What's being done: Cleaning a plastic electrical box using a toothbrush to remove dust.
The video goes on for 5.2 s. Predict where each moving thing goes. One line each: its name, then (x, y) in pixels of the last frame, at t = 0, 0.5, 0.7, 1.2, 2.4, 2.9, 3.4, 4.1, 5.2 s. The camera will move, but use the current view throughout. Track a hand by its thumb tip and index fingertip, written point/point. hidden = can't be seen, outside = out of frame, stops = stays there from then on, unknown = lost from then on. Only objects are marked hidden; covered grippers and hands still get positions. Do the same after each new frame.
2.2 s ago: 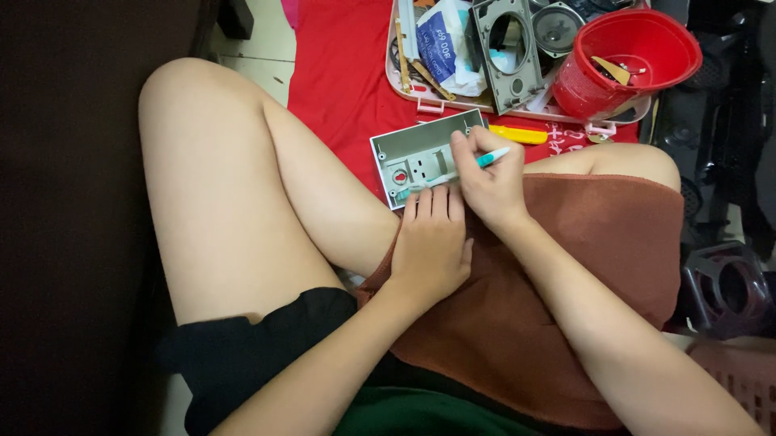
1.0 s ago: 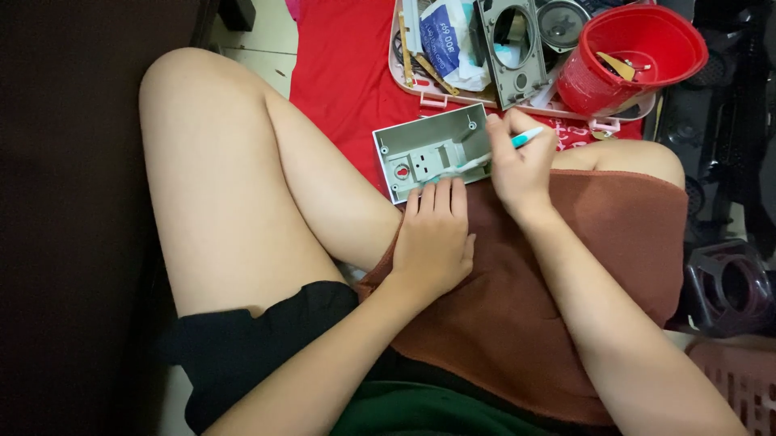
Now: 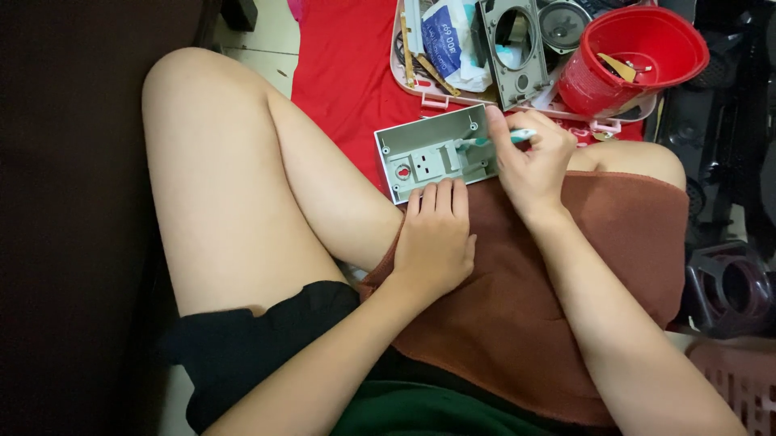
white and teal toothbrush: (495, 140) (484, 155) (498, 143) (447, 165) (476, 142) (476, 143) (474, 144) (471, 142) (457, 148)
left hand: (468, 237)/(459, 182) (470, 239)/(458, 183) (469, 237)/(458, 180) (470, 242)/(456, 200) (468, 236)/(458, 181) stops
right hand: (489, 106)/(492, 138) (470, 119)/(488, 161) (506, 103)/(494, 150) (426, 144)/(438, 169) (464, 120)/(470, 142) (466, 121)/(472, 143) (476, 116)/(470, 142) (473, 121)/(472, 139) (456, 123)/(454, 148)

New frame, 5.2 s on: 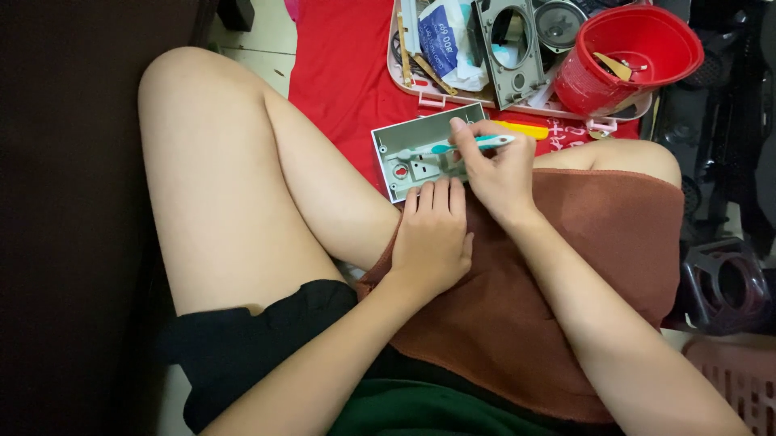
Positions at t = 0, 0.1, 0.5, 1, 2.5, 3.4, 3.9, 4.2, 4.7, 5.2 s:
white and teal toothbrush: (455, 147) (455, 145) (475, 139) (451, 164) (443, 157) (457, 146) (497, 138) (495, 150) (486, 143) (490, 155)
right hand: (454, 122)/(452, 147) (454, 122)/(453, 147) (476, 112)/(472, 136) (437, 140)/(439, 161) (433, 145)/(436, 154) (453, 128)/(454, 144) (505, 106)/(494, 135) (502, 105)/(493, 144) (481, 111)/(485, 144) (486, 108)/(489, 154)

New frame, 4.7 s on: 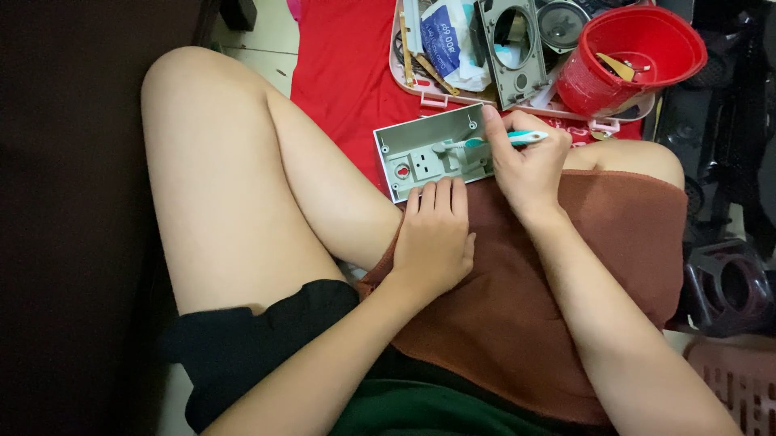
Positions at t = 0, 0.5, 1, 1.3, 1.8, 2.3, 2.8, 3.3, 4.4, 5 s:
white and teal toothbrush: (489, 142) (493, 154) (452, 159) (468, 151) (467, 138) (464, 150) (464, 154) (468, 151) (459, 154) (465, 135)
right hand: (484, 109)/(487, 143) (489, 107)/(491, 153) (461, 128)/(457, 147) (479, 121)/(499, 131) (496, 105)/(489, 120) (493, 110)/(488, 128) (491, 113)/(485, 131) (493, 112)/(485, 130) (480, 116)/(476, 134) (494, 106)/(483, 120)

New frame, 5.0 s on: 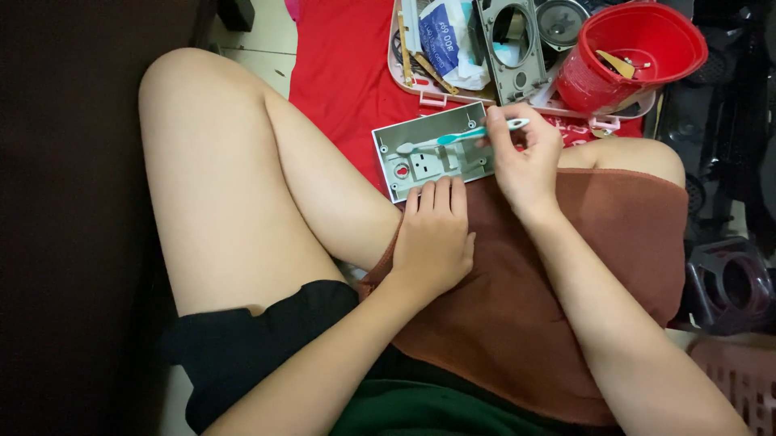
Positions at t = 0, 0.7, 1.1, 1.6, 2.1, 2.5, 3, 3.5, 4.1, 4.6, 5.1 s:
grey plastic electrical box: (433, 151) (445, 141) (467, 123) (423, 130) (423, 123) (383, 136) (382, 128) (386, 126) stops
white and teal toothbrush: (462, 136) (571, 97) (573, 92) (574, 106) (519, 117) (493, 102) (463, 127) (476, 112) (474, 129) stops
left hand: (467, 236)/(457, 179) (483, 178)/(483, 174) (470, 105)/(466, 105) (389, 86)/(387, 115) (388, 128)/(394, 124) (386, 148)/(377, 137) (400, 168)/(374, 139) (407, 166)/(379, 137) (405, 168)/(378, 138) (406, 166)/(378, 137) (409, 172)/(379, 143)
right hand: (491, 107)/(480, 121) (651, 88)/(626, 95) (658, 90)/(629, 96) (651, 92)/(627, 104) (574, 100)/(568, 111) (548, 95)/(537, 102) (492, 122)/(496, 122) (484, 117)/(487, 132) (475, 135)/(496, 147) (479, 133)/(500, 146) (482, 139)/(503, 148)

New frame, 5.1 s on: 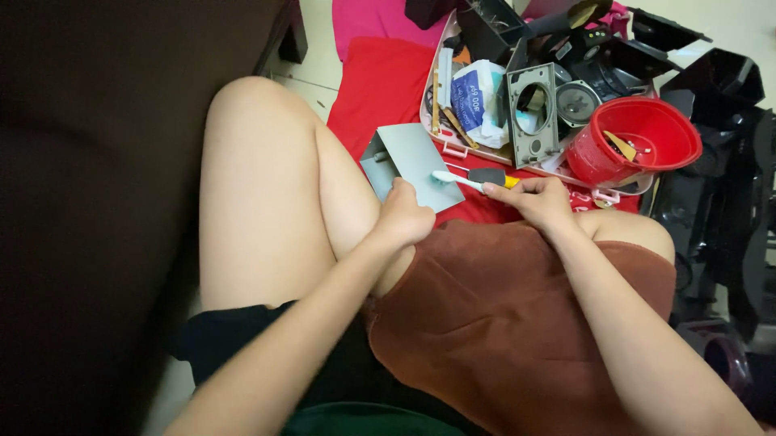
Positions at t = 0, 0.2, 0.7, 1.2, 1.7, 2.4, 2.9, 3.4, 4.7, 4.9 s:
grey plastic electrical box: (411, 170) (414, 167) (426, 177) stops
left hand: (422, 213)/(397, 184) (419, 217)/(408, 209) (372, 211)/(361, 199) (240, 121)/(229, 101) (262, 147)/(252, 121) (316, 168)/(306, 147) (314, 130)/(297, 105) (343, 130)/(346, 103) (270, 130)/(256, 101) (287, 140)/(273, 114)
right hand: (490, 195)/(507, 205) (486, 201)/(503, 205) (481, 203)/(499, 207) (491, 202)/(511, 214) (493, 204)/(515, 221) (496, 201)/(510, 209) (488, 204)/(505, 212) (501, 195)/(513, 213) (486, 201)/(506, 219) (489, 203)/(509, 220)

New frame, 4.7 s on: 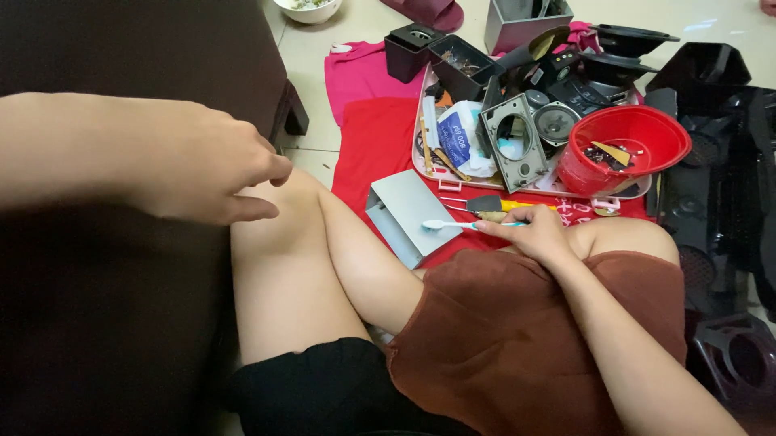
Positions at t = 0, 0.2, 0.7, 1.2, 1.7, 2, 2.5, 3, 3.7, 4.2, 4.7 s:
left hand: (261, 213)/(248, 189) (276, 218)/(263, 197) (288, 218)/(280, 193) (293, 233)/(279, 217) (297, 241)/(284, 221) (297, 245)/(285, 220) (297, 258)/(282, 234) (294, 261)/(281, 243) (305, 257)/(296, 234) (301, 241)/(284, 211) (308, 252)/(295, 225)

